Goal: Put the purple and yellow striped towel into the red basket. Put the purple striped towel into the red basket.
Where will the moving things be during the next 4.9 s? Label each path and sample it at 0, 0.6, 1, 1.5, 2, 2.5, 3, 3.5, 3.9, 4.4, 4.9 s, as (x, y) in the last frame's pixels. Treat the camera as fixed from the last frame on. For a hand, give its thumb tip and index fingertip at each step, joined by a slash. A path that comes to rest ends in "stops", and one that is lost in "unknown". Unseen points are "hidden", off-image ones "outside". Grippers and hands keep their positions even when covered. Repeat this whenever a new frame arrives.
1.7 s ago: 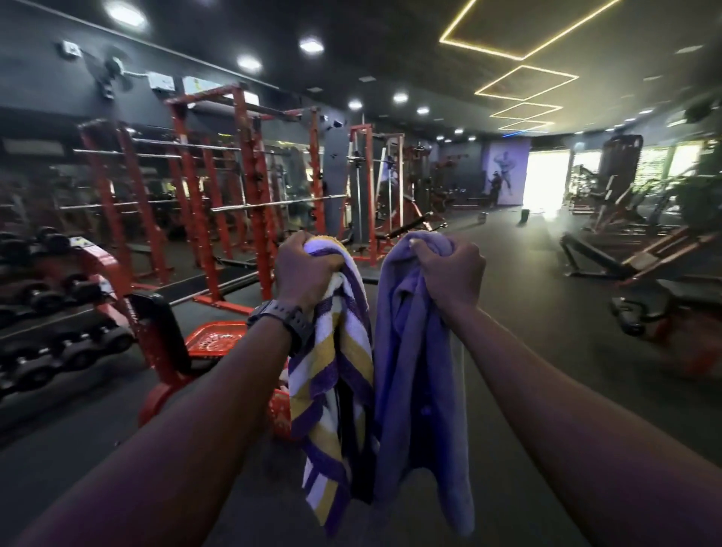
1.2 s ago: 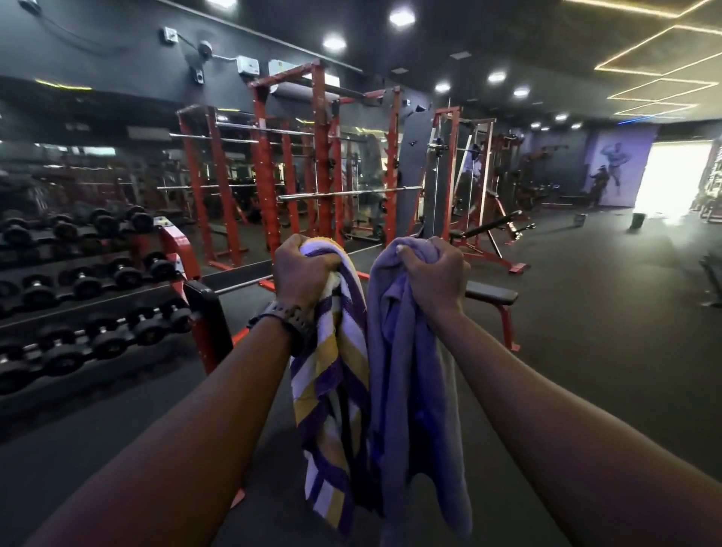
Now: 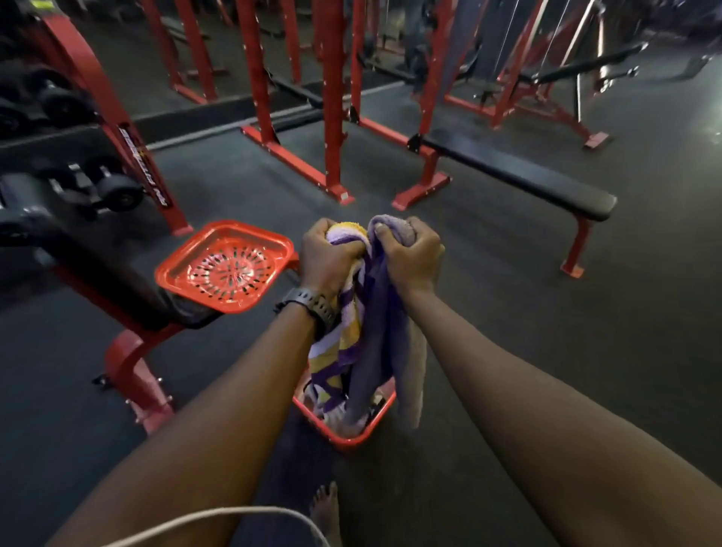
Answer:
purple and yellow striped towel: (336, 327) (331, 345) (320, 365) (339, 322) hidden hidden hidden hidden hidden hidden hidden
plain gray-purple towel: (389, 327) (355, 354) (358, 367) (368, 339) hidden hidden hidden hidden hidden hidden hidden
left hand: (365, 251)/(348, 242) (348, 344)/(343, 341) (346, 382)/(332, 370) (359, 247)/(359, 253) outside outside unknown
right hand: (379, 226)/(393, 247) (352, 330)/(354, 337) (348, 371)/(347, 357) (378, 258)/(374, 268) outside/(486, 9) outside unknown

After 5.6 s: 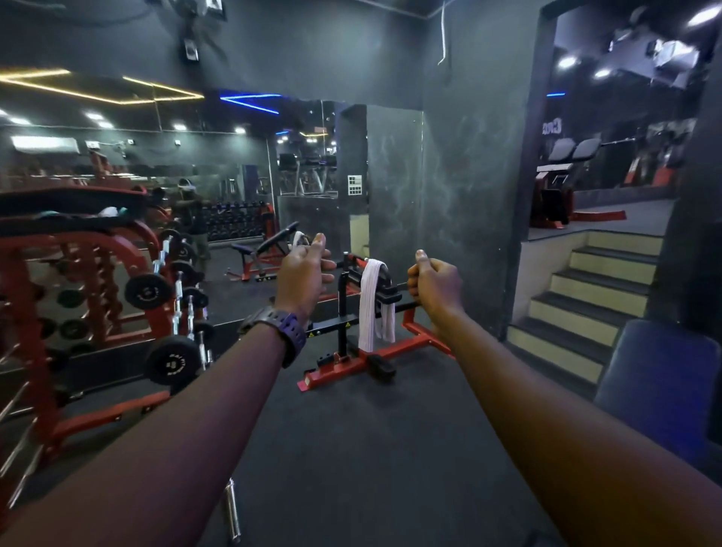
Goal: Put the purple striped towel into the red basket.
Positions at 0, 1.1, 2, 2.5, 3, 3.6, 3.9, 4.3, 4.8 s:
light purple and white striped towel: (373, 302) (373, 302) (373, 302) (373, 302) (367, 291) (348, 230) (325, 229) (301, 250) (289, 312)
left hand: (317, 236)/(330, 255) (347, 221)/(351, 229) (367, 235)/(369, 240) (364, 244)/(367, 248) (359, 236)/(362, 240) (337, 192)/(339, 198) (318, 186)/(318, 193) (315, 186)/(312, 196) (341, 192)/(335, 207)
right hand: (418, 254)/(404, 275) (377, 230)/(372, 238) (381, 247)/(378, 251) (372, 254)/(374, 259) (372, 253)/(371, 253) (345, 191)/(346, 196) (325, 185)/(325, 189) (303, 189)/(306, 196) (283, 200)/(280, 213)

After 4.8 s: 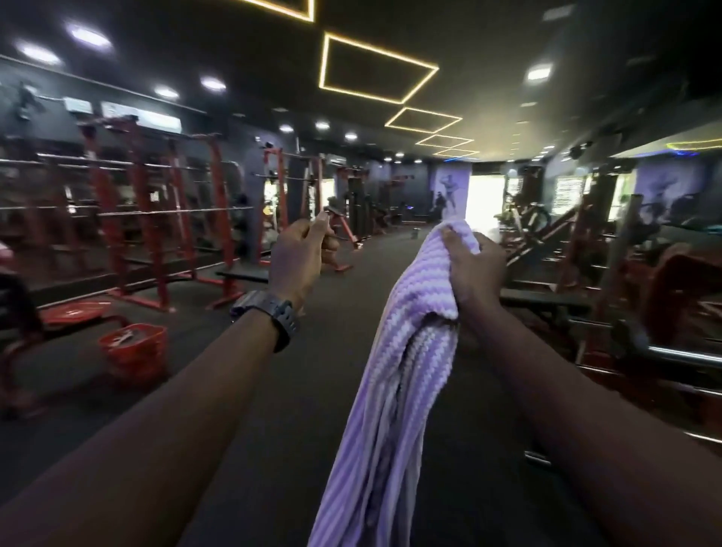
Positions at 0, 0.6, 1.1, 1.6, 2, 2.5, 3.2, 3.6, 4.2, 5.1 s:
light purple and white striped towel: (400, 378) (272, 325) (241, 290) (218, 268) (187, 256) (158, 249) (131, 251) (123, 265) (134, 323) (138, 341)
left hand: (315, 215)/(327, 239) (178, 224)/(190, 240) (177, 217)/(184, 229) (168, 212)/(174, 221) (146, 209)/(151, 217) (127, 212)/(132, 218) (103, 224)/(108, 229) (101, 244)/(105, 248) (134, 317)/(133, 319) (141, 340)/(138, 343)
right hand: (436, 228)/(438, 248) (275, 226)/(277, 238) (240, 220)/(242, 232) (208, 215)/(214, 224) (182, 211)/(188, 219) (150, 213)/(152, 220) (124, 225)/(128, 230) (118, 251)/(123, 253) (136, 314)/(139, 314) (143, 337)/(145, 334)

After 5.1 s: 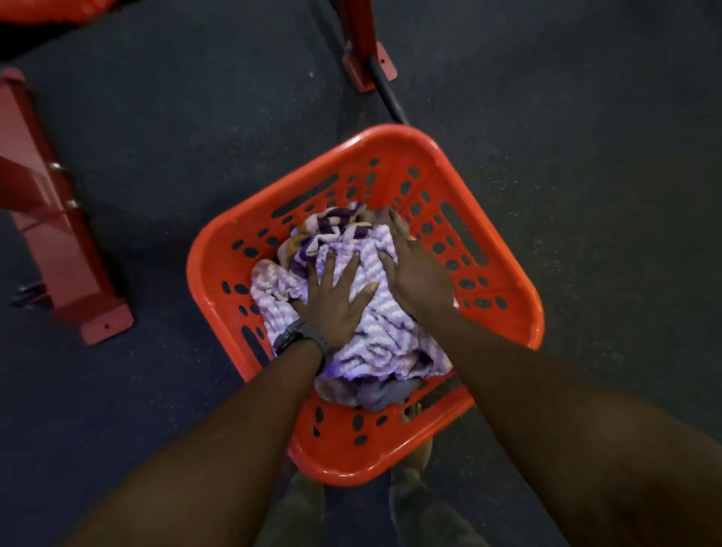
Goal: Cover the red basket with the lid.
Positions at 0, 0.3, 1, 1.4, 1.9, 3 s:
red perforated basket lid: (51, 9) (51, 9) outside hidden hidden (382, 305)
left hand: (374, 286)/(356, 258) (218, 76)/(218, 90) outside unknown
right hand: (383, 252)/(392, 216) (330, 68)/(348, 75) outside unknown

